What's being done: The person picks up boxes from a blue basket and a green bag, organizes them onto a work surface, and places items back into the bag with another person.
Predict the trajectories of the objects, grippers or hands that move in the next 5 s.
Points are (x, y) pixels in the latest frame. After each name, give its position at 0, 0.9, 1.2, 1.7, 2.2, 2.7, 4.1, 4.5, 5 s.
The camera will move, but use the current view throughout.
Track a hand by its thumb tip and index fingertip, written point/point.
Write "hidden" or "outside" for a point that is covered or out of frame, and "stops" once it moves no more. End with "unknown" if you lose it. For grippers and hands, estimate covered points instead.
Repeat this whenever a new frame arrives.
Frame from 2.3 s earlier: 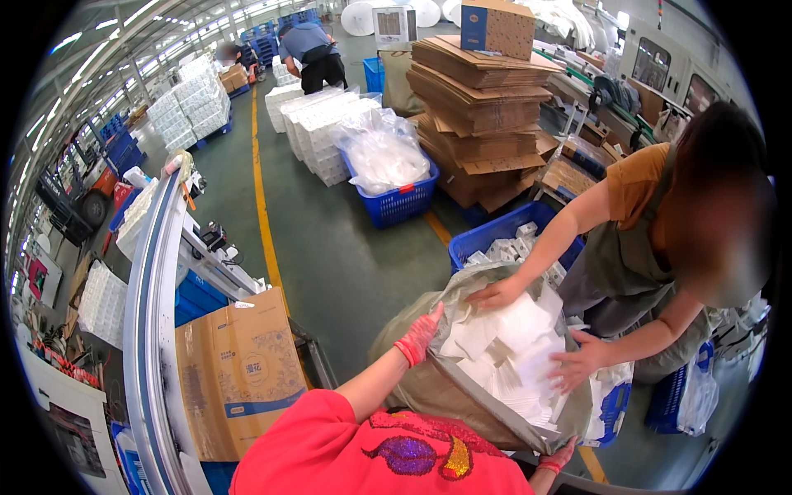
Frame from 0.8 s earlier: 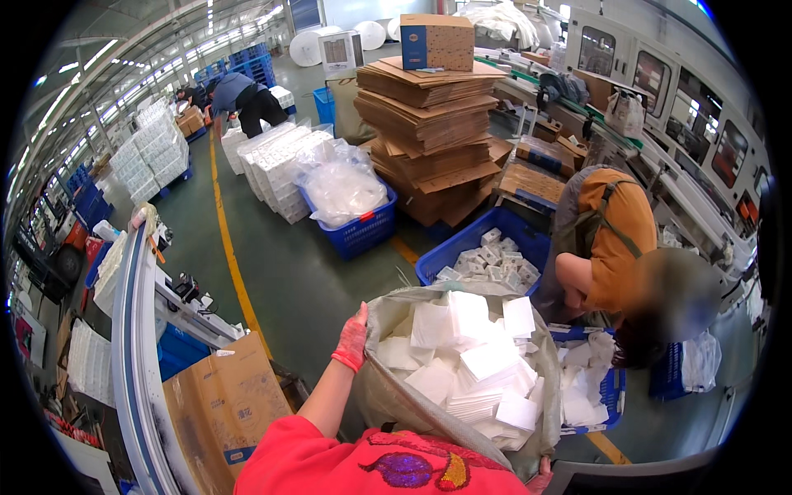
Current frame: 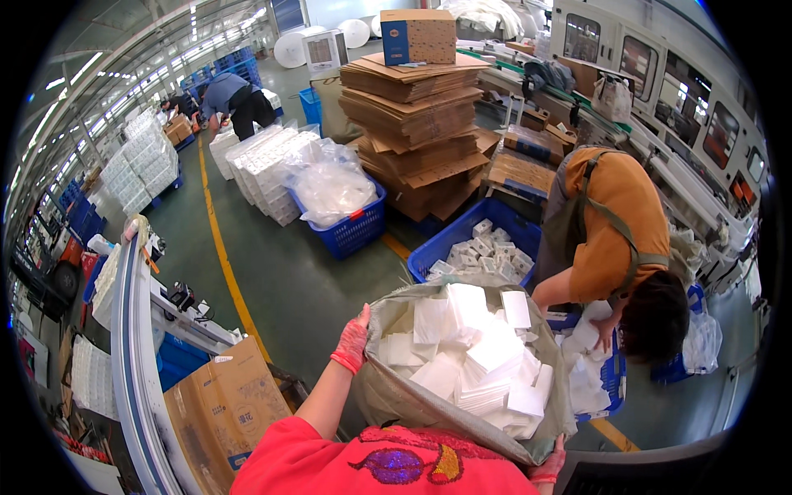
green woven sack of white tissues: (463, 369) (490, 366) (482, 362) (476, 362) (469, 366) (467, 365) (463, 369) (464, 372) (474, 369)
left hand: (365, 303)/(383, 313) (371, 304)/(389, 312) (371, 305)/(388, 313) (372, 310)/(386, 324) (396, 311)/(405, 328) (400, 310)/(406, 330) (397, 310)/(400, 331) (394, 314)/(398, 326) (397, 324)/(395, 326)
right hand: (564, 435)/(548, 429) (556, 443)/(572, 428) (550, 419)/(567, 416) (584, 405)/(579, 404) (595, 393)/(585, 402) (594, 393)/(584, 397) (574, 403)/(568, 410) (573, 407)/(577, 410) (566, 396)/(584, 384)

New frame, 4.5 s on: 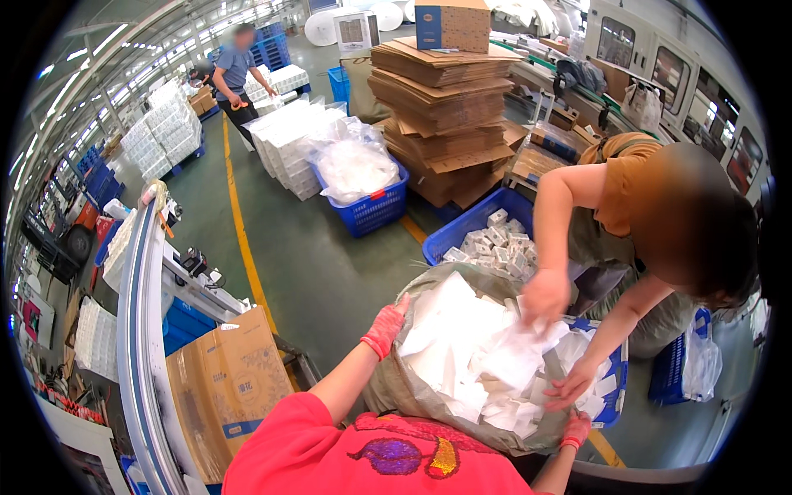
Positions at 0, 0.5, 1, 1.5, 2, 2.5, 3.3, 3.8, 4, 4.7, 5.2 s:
green woven sack of white tissues: (470, 361) (481, 359) (474, 360) (481, 366) (471, 365) (449, 340) (475, 351) (453, 363) (467, 352) (472, 358) (472, 344)
left hand: (408, 294)/(410, 307) (410, 304)/(408, 307) (388, 305)/(379, 294) (357, 333)/(359, 321) (367, 328)/(363, 333) (304, 272)/(307, 278) (388, 301)/(381, 322) (388, 287)/(386, 310) (367, 279)/(369, 301) (358, 284)/(352, 300) (352, 275)/(351, 272)
right hand: (572, 412)/(575, 416) (567, 400)/(586, 391) (544, 388)/(545, 383) (563, 377)/(563, 378) (532, 398)/(532, 397) (573, 410)/(567, 424) (603, 360)/(591, 362) (573, 425)/(579, 424) (591, 416)/(593, 412) (586, 400)/(586, 403) (538, 400)/(544, 401)

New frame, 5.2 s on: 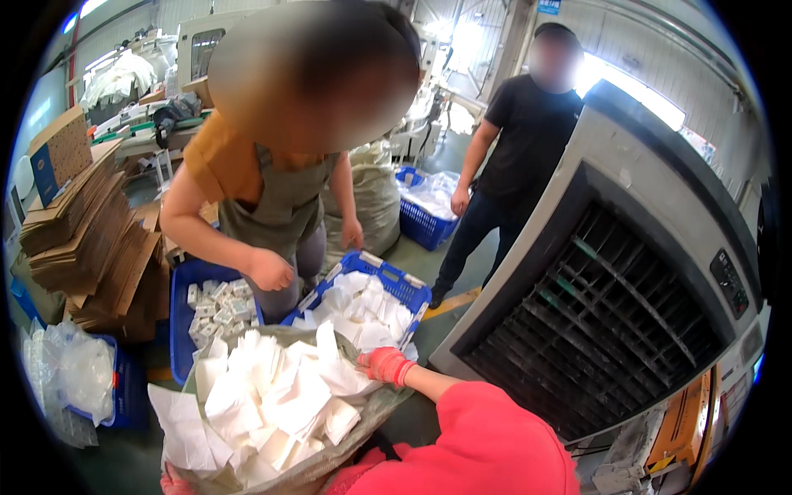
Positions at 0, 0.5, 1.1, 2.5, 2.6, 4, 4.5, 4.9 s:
green woven sack of white tissues: (278, 408) (290, 392) (293, 415) (275, 415) (276, 417) (267, 402) (267, 390) (285, 420)
left hand: (177, 470)/(174, 468) (163, 461)/(143, 444) (169, 433)/(170, 433) (146, 441)/(153, 440) (146, 439)/(153, 438) (142, 378)/(141, 380) (107, 375)/(116, 374) (101, 388)/(108, 390)
right hand: (361, 371)/(366, 364) (478, 144)/(480, 146) (364, 146)/(362, 133) (331, 346)/(328, 330) (349, 343)/(355, 322) (378, 318)/(378, 323) (405, 327)/(403, 336) (416, 333)/(415, 345)

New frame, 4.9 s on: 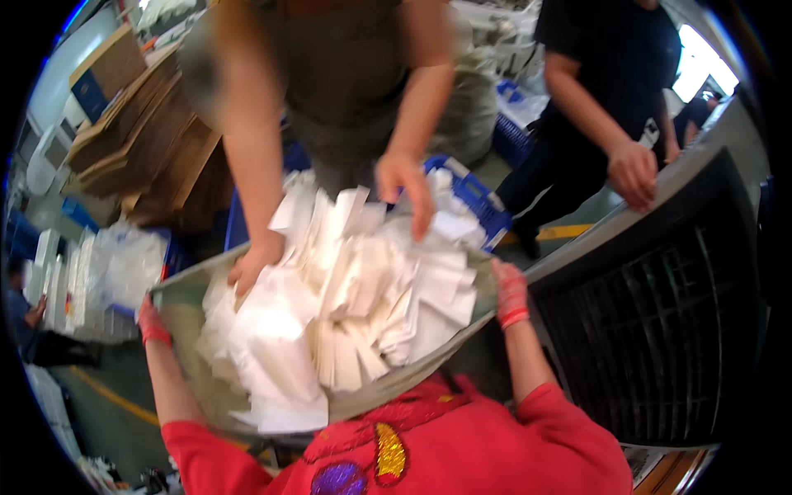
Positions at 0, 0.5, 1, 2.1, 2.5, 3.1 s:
green woven sack of white tissues: (328, 334) (344, 278) (357, 280) (350, 242) (374, 243) (341, 307)
left hand: (140, 292)/(148, 293) (216, 250)/(211, 235) (345, 272)/(302, 233) (424, 324)/(413, 294) (406, 273)/(396, 256) (331, 296)/(325, 271)
right hand: (496, 260)/(492, 274) (465, 267)/(463, 279) (446, 305)/(446, 309) (453, 330)/(452, 338) (477, 340)/(473, 344) (498, 327)/(493, 330)

